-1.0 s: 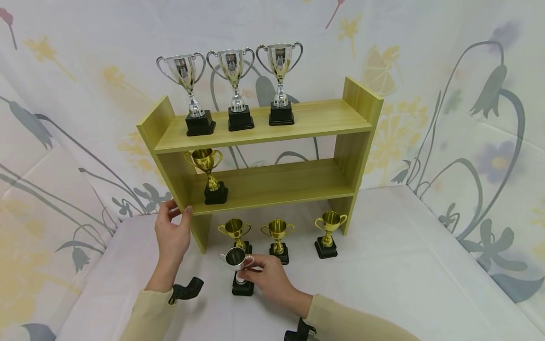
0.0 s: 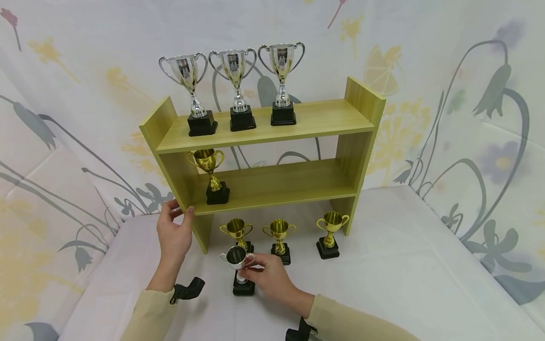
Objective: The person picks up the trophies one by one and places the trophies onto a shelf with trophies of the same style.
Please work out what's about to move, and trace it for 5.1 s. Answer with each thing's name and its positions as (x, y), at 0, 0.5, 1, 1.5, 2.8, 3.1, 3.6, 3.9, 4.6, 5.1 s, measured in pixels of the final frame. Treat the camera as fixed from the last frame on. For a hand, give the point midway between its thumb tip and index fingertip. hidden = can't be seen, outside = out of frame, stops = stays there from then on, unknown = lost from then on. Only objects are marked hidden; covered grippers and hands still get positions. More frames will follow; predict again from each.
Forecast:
silver trophy with black base: (241, 271) (241, 270) (243, 267) (245, 265) (256, 253) (259, 250) (263, 244) (268, 240) (273, 237) (278, 235)
right hand: (243, 270) (243, 270) (244, 266) (246, 264) (257, 253) (260, 249) (265, 245) (269, 240) (274, 236) (279, 234)

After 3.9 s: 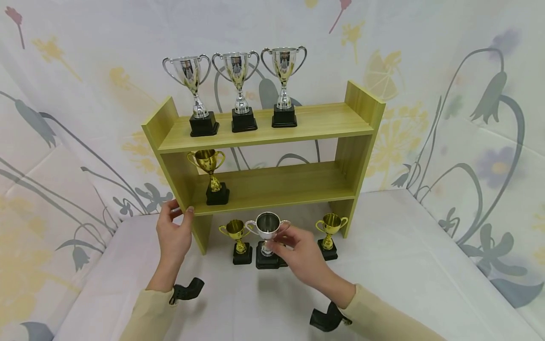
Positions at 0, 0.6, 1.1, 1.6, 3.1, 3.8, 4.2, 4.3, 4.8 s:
silver trophy with black base: (267, 241) (273, 238) (277, 236) (285, 231) (314, 219) (325, 213) (330, 210) (332, 208) (339, 201)
right hand: (269, 241) (273, 237) (279, 235) (286, 230) (314, 219) (327, 216) (333, 212) (334, 211) (342, 204)

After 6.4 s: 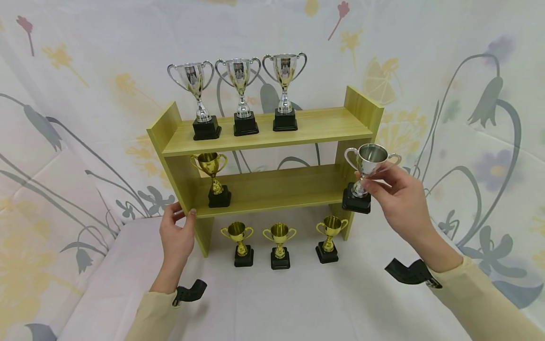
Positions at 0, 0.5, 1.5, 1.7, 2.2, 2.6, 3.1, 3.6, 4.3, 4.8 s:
silver trophy with black base: (364, 179) (366, 171) (369, 154) (370, 150) (373, 143) (374, 135) (375, 122) (372, 110) (360, 95) (347, 88)
right hand: (366, 182) (368, 174) (369, 155) (368, 151) (371, 145) (374, 138) (375, 125) (374, 110) (364, 91) (351, 81)

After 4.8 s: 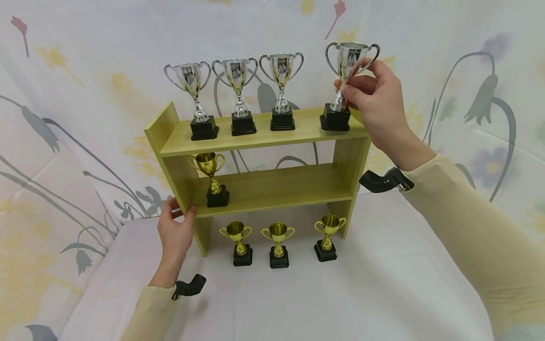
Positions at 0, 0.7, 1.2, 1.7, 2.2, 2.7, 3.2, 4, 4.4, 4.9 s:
silver trophy with black base: (343, 87) (332, 84) (329, 85) (327, 88) stops
right hand: (348, 81) (337, 77) (333, 77) (330, 82) (328, 81) (326, 82) (327, 88) (338, 99) (342, 108) (352, 119)

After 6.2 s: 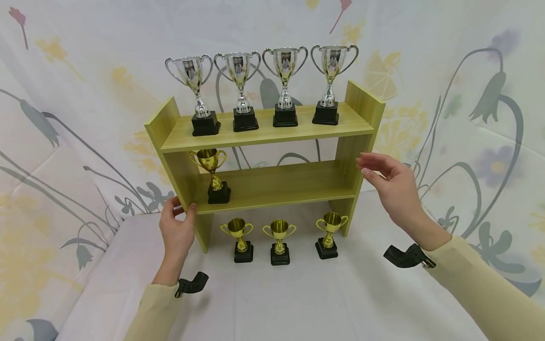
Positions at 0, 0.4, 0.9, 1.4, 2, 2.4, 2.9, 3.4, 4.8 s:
right hand: (362, 163) (354, 178) (346, 197) (342, 210) (335, 221) (332, 228) (331, 235) stops

